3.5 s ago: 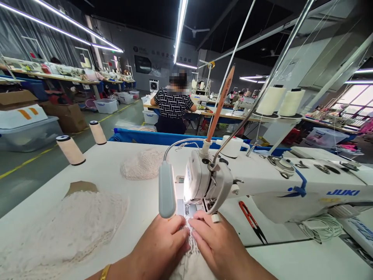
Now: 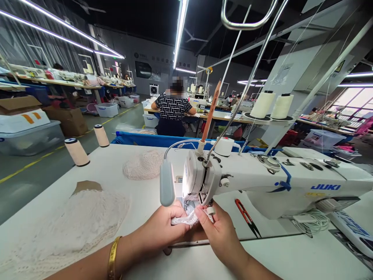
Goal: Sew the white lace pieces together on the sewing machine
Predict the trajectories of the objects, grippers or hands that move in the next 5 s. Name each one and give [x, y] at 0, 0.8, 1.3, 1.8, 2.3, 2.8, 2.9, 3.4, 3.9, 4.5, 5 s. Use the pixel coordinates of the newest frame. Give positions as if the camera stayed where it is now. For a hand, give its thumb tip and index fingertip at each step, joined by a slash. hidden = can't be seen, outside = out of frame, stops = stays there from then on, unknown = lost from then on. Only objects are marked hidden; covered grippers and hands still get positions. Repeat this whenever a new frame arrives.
white lace piece: [187, 215] [189, 222] [188, 213] [187, 212] [188, 216] [186, 212] [187, 212] [187, 212] [187, 210] [185, 205] [181, 203]
right hand: [198, 207]/[195, 212] [192, 239]/[197, 249] [193, 223]/[196, 232] [195, 211]/[189, 217] [201, 241]/[188, 245] [200, 234]/[188, 236] [201, 231]/[190, 233] [201, 233]/[189, 233] [202, 226]/[190, 226] [200, 219]/[186, 211] [200, 217]/[187, 208]

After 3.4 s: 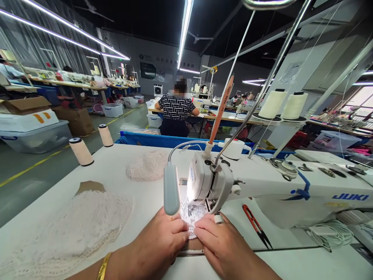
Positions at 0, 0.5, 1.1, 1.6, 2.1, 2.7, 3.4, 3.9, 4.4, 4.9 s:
white lace piece: [191, 218] [191, 215] [189, 210] [185, 207] [186, 241] [192, 247] [193, 236] [191, 223] [191, 219] [191, 212]
left hand: [183, 234]/[193, 243] [184, 226]/[190, 235] [186, 216]/[187, 224] [180, 218]/[183, 212] [178, 230]/[177, 242] [183, 239]/[189, 242] [184, 235]/[187, 244] [181, 246]/[184, 259] [182, 239]/[186, 247] [185, 221]/[190, 231]
right hand: [206, 241]/[194, 240] [207, 233]/[195, 232] [205, 226]/[190, 216] [206, 223]/[192, 213] [208, 229]/[200, 236] [205, 238]/[195, 242] [210, 231]/[193, 228] [205, 241]/[191, 244] [205, 235]/[193, 234] [209, 229]/[193, 225]

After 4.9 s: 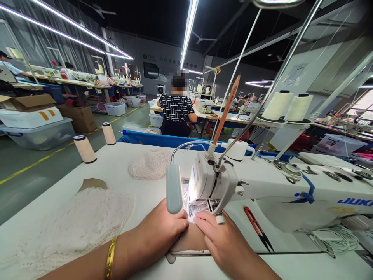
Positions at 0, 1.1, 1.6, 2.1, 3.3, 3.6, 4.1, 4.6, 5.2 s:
white lace piece: [192, 212] hidden hidden [151, 235] [190, 262] [191, 264] [191, 268] outside [198, 258]
right hand: [211, 230]/[194, 224] [204, 230]/[188, 229] [201, 231]/[191, 238] [203, 231]/[187, 232] [198, 236]/[196, 244] [200, 237]/[200, 249] [199, 240]/[194, 236] outside [198, 227]/[196, 229]

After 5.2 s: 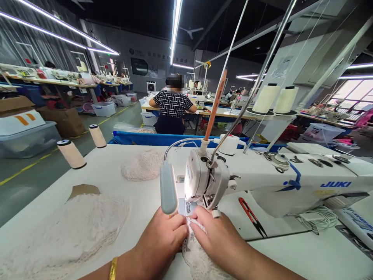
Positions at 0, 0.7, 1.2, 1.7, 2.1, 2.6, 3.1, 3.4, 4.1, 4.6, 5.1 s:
white lace piece: [197, 253] [197, 241] [196, 236] [197, 236] [193, 212] [195, 212] [193, 219] [194, 217] [194, 215] stops
left hand: [185, 225]/[184, 237] [184, 222]/[188, 227] [184, 221]/[190, 223] [185, 220]/[190, 223] [183, 222]/[187, 228] [189, 215]/[189, 223] [185, 233]/[188, 245] [184, 225]/[187, 234] [182, 231]/[187, 238] [186, 223]/[190, 229] [183, 216]/[188, 219]
right hand: [196, 222]/[194, 225] [199, 220]/[191, 223] [202, 217]/[191, 217] [202, 215]/[192, 214] [203, 223]/[194, 226] [199, 214]/[193, 219] [192, 249]/[197, 246] [193, 238]/[195, 235] [196, 236]/[193, 234] [197, 231]/[191, 226] [197, 227]/[190, 218]

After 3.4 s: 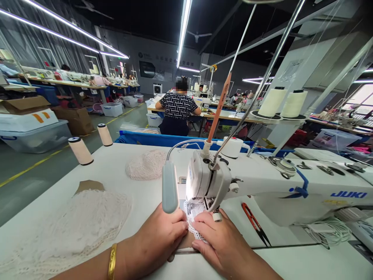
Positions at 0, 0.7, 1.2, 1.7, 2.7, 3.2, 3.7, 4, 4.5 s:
white lace piece: [194, 219] [194, 217] [194, 215] [193, 216] [186, 224] [186, 223] [187, 224] [186, 223] [185, 217]
left hand: [184, 227]/[187, 236] [182, 232]/[187, 239] [186, 225]/[190, 231] [183, 217]/[188, 221] [181, 221]/[180, 234] [187, 225]/[192, 233] [185, 227]/[189, 235] [183, 229]/[191, 236] [182, 230]/[188, 239]
right hand: [193, 240]/[195, 237] [196, 239]/[193, 237] [197, 234]/[191, 228] [197, 229]/[190, 220] [198, 230]/[190, 232] [200, 231]/[193, 236] [201, 230]/[193, 235] [202, 228]/[192, 233] [201, 227]/[189, 225]

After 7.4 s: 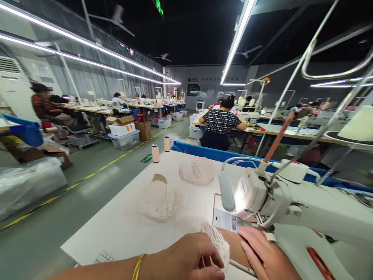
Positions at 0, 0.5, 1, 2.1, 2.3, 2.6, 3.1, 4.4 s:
white lace piece: [214, 247] [227, 257] [229, 254] [239, 258] [240, 258] [239, 260] [236, 258] [245, 269]
left hand: [210, 260]/[212, 259] [221, 230]/[216, 231] [224, 229]/[217, 229] [234, 235]/[241, 248] [233, 236]/[241, 248] [234, 242]/[235, 249] [238, 244]/[234, 240] [245, 250]/[237, 260]
right hand: [245, 241]/[236, 231] [234, 250]/[226, 229] [232, 247]/[226, 228] [240, 243]/[240, 242] [241, 243]/[241, 245] [241, 244]/[240, 246] [239, 242]/[239, 248] [243, 247]/[247, 256]

